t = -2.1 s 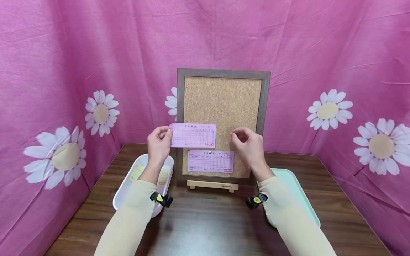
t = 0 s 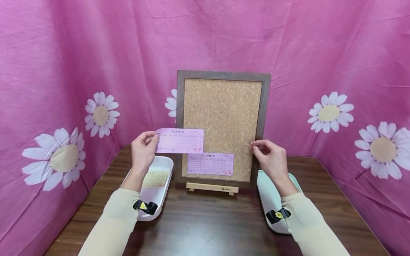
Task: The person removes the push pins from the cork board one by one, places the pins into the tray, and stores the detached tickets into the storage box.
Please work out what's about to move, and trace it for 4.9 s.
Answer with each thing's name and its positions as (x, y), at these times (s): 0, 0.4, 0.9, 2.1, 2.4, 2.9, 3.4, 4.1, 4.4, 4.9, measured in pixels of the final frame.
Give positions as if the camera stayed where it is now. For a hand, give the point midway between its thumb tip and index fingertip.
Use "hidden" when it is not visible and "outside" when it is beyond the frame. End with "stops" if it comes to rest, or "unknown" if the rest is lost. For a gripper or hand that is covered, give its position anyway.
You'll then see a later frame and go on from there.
pink paper ticket: (180, 141) (176, 143) (172, 145) (159, 152) (155, 154) (151, 159) (146, 163) (145, 173) (146, 176) (146, 180)
small push pin: (251, 144) (255, 148) (262, 152) (273, 165) (274, 168) (277, 173) (279, 179) (279, 184) (278, 187) (278, 191)
left hand: (159, 135) (157, 137) (151, 139) (137, 146) (135, 148) (129, 152) (125, 157) (125, 165) (127, 168) (130, 171)
right hand: (258, 146) (263, 149) (270, 153) (282, 167) (282, 170) (285, 175) (287, 181) (286, 186) (286, 189) (286, 194)

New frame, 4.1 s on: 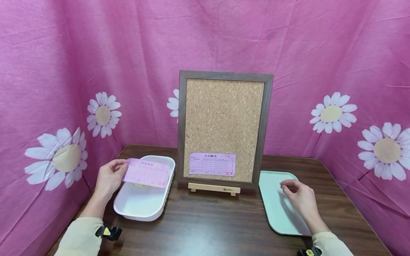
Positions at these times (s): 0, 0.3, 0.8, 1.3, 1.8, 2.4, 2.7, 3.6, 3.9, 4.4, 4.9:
pink paper ticket: (147, 173) (148, 177) (147, 180) (147, 185) (149, 191) stops
small push pin: (281, 185) (281, 188) (281, 192) (281, 194) stops
left hand: (127, 165) (129, 168) (132, 171) (134, 172) (131, 168) (131, 165) (129, 164) (133, 162) (136, 162) (142, 163) (149, 161)
right hand: (288, 187) (288, 190) (289, 195) (288, 197) (289, 195) (294, 186) (296, 184) (293, 178) (289, 176) (282, 173) (274, 170)

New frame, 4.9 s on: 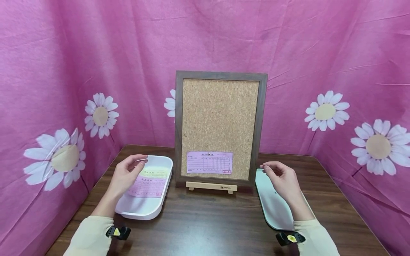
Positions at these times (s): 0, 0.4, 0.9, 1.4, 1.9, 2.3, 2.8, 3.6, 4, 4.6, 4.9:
left hand: (147, 161) (154, 159) (163, 159) (171, 158) (176, 158) (181, 158) (184, 156) (188, 157) (190, 158) (192, 159) (194, 161)
right hand: (270, 167) (264, 166) (257, 163) (251, 162) (245, 160) (240, 161) (237, 159) (228, 157) (226, 158) (222, 157) (219, 157)

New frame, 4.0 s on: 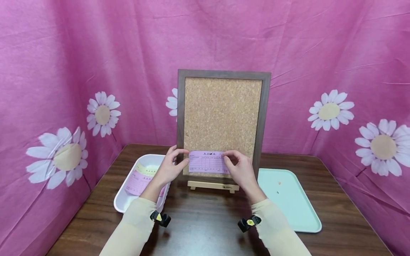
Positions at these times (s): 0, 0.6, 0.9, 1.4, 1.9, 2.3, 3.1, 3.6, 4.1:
right hand: (228, 157) (224, 157) (221, 157) (218, 156) stops

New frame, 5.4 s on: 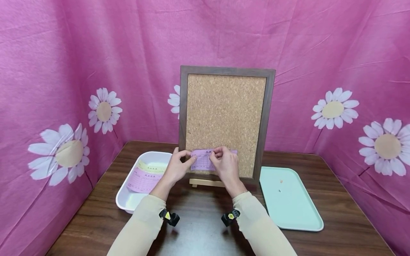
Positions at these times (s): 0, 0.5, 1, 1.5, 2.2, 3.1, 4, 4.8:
pink paper ticket: (212, 161) (213, 161) (213, 161) (210, 159) (206, 158) (201, 157) (195, 156) (191, 157)
small dark push pin: (213, 151) (214, 151) (215, 151) (219, 153) (221, 154) (225, 155) (229, 155) (236, 157)
left hand: (199, 159) (199, 159) (199, 159) (195, 158) (190, 156) (185, 155) (180, 153) (175, 153)
right hand: (217, 154) (218, 155) (219, 156) (222, 157) (226, 157) (229, 157) (235, 158) (241, 160)

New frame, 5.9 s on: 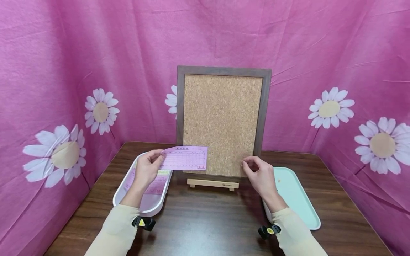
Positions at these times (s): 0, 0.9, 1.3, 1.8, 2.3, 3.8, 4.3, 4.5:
pink paper ticket: (184, 158) (177, 160) (174, 160) (170, 161) (166, 163) (153, 169) (145, 171) (142, 172)
small dark push pin: (243, 161) (250, 166) (255, 167) (260, 168) (266, 171) (279, 179) (282, 182) (282, 183)
left hand: (167, 155) (160, 157) (156, 158) (152, 158) (148, 161) (132, 167) (124, 169) (121, 170)
right hand: (249, 164) (258, 169) (263, 170) (267, 172) (273, 174) (287, 182) (290, 185) (291, 187)

